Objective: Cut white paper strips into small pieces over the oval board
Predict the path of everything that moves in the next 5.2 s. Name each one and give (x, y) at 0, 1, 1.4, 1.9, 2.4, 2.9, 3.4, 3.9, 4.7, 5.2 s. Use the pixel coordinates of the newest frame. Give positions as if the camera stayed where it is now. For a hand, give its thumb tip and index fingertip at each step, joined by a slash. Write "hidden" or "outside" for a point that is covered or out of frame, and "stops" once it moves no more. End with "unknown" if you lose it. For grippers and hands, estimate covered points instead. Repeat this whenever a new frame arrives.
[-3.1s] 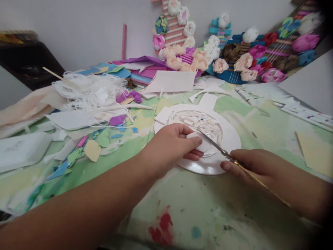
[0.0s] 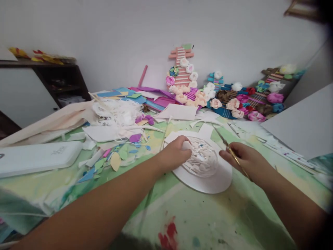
gold-handled scissors: (229, 149) (215, 164) (214, 166) (216, 168) (215, 169) (215, 170) (215, 170) (214, 171) (217, 168) (217, 169)
small white paper piece: (187, 145) (195, 155) (197, 157) (198, 160) (198, 161) (200, 164) (200, 165) (201, 167) (198, 158) (200, 158)
left hand: (189, 152)/(191, 148) (200, 159)/(199, 163) (202, 161)/(198, 165) (203, 165)/(199, 167) (203, 167)/(198, 170) (204, 170)/(201, 174) (206, 171)/(201, 175) (201, 173)/(196, 177) (198, 165)/(201, 154) (199, 162)/(199, 155)
right hand: (216, 153)/(227, 159) (210, 175)/(220, 174) (209, 175)/(220, 175) (207, 178)/(218, 178) (207, 178)/(221, 181) (208, 178)/(221, 182) (206, 178)/(220, 183) (206, 179)/(222, 184) (208, 177)/(220, 178) (209, 179)/(219, 177)

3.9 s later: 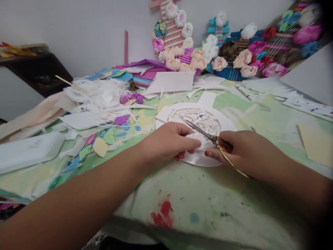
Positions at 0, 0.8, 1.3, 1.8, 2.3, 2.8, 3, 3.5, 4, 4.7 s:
small white paper piece: (197, 139) (193, 128) (195, 128) (196, 130) (199, 131) (200, 127) (202, 130) (201, 127) (199, 131) (202, 138)
left hand: (198, 145)/(192, 151) (193, 136)/(197, 123) (194, 132)/(194, 124) (199, 134)/(197, 125) (203, 137)/(204, 135) (203, 131)/(205, 138) (206, 134)/(205, 141) (203, 132)/(202, 141) (200, 135)/(202, 142) (202, 143)/(203, 150)
right hand: (206, 151)/(227, 154) (208, 149)/(224, 148) (209, 151)/(223, 147) (210, 152)/(222, 148) (207, 153)/(222, 149) (210, 151)/(228, 152) (208, 153)/(224, 152) (208, 149)/(227, 154) stops

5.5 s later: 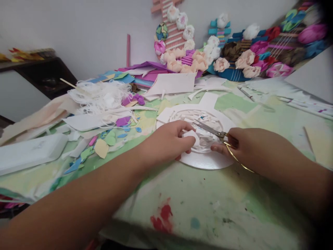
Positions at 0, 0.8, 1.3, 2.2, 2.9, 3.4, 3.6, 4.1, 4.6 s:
gold-handled scissors: (224, 136) (223, 140) (223, 146) (221, 144) (238, 134) (200, 88) (198, 89) (205, 84) (245, 120)
small white paper piece: (192, 138) (197, 128) (200, 133) (200, 135) (190, 128) (182, 123) (180, 117) (177, 116) (183, 117)
left hand: (194, 141)/(197, 138) (203, 128)/(192, 130) (209, 139)/(204, 137) (208, 142)/(205, 142) (195, 132)/(195, 127) (185, 124)/(182, 121) (184, 119)/(181, 116) (181, 118)/(179, 114) (185, 113)/(181, 114)
right hand: (215, 147)/(236, 151) (209, 151)/(224, 152) (208, 154)/(227, 157) (208, 156)/(226, 160) (225, 135)/(244, 153) (199, 96)/(204, 94) (197, 96)/(201, 95) (199, 95)/(203, 93) (225, 128)/(226, 128)

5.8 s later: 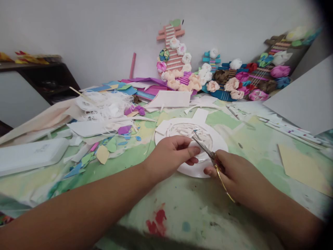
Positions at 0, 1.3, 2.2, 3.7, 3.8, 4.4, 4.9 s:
gold-handled scissors: (213, 157) (212, 161) (210, 160) (242, 136) (238, 139) (239, 137) (241, 139)
small white paper piece: (196, 146) (196, 153) (194, 154) (212, 153) (210, 153) (214, 149) (207, 147)
left hand: (201, 149)/(199, 155) (201, 157)/(201, 158) (198, 156)/(195, 162) (153, 118)/(152, 122) (149, 119)/(146, 122) (189, 139)/(191, 137) (212, 151)/(208, 148)
right hand: (205, 167)/(218, 173) (202, 173)/(218, 176) (203, 169)/(219, 176) (215, 149)/(223, 150) (215, 149)/(222, 150) (218, 145)/(224, 145) (225, 145)/(224, 154)

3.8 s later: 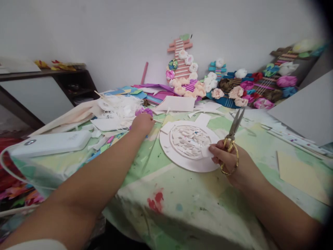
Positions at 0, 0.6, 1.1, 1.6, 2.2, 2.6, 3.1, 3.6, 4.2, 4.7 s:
gold-handled scissors: (231, 139) (233, 138) (233, 139) (215, 152) (215, 154) (214, 154) (217, 154) (216, 155) (213, 157) (213, 158)
small white paper piece: (206, 151) (210, 148) (203, 144) (196, 140) (192, 140) (191, 138) (192, 137) (192, 136) (190, 135) (193, 140)
left hand: (156, 120)/(153, 122) (189, 137)/(191, 137) (207, 147)/(204, 146) (199, 142)/(199, 143) (196, 141)/(195, 143) (195, 141)/(193, 138) (193, 138)/(188, 135) (193, 138)/(188, 135) (192, 137)/(188, 136) (197, 143)/(191, 141)
right hand: (210, 147)/(217, 149) (214, 144)/(220, 146) (218, 143)/(218, 152) (207, 160)/(219, 165) (209, 163)/(223, 168) (208, 164)/(223, 170) (209, 161)/(224, 169) (208, 164)/(223, 170) (205, 163)/(218, 173) (205, 165)/(218, 174)

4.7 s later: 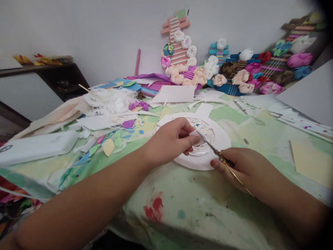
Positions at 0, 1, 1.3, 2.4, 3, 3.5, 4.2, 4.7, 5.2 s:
gold-handled scissors: (220, 155) (219, 155) (218, 154) (228, 142) (221, 149) (219, 153) (219, 151) (218, 151) (219, 154)
small white paper piece: (195, 135) (194, 135) (193, 134) (191, 133) (195, 131) (196, 136) (191, 131) (193, 129) (194, 131)
left hand: (200, 139)/(194, 136) (199, 138)/(190, 136) (199, 138)/(190, 136) (193, 134)/(193, 130) (199, 133)/(199, 135) (201, 139)/(199, 141) (193, 132)/(191, 136) (197, 128)/(193, 132) (202, 135)/(197, 142)
right hand: (210, 164)/(225, 173) (211, 163)/(223, 171) (209, 163)/(224, 172) (218, 146)/(227, 158) (212, 155)/(227, 162) (212, 159)/(227, 172) (210, 154)/(228, 170) (209, 157)/(228, 169) (209, 161)/(228, 173)

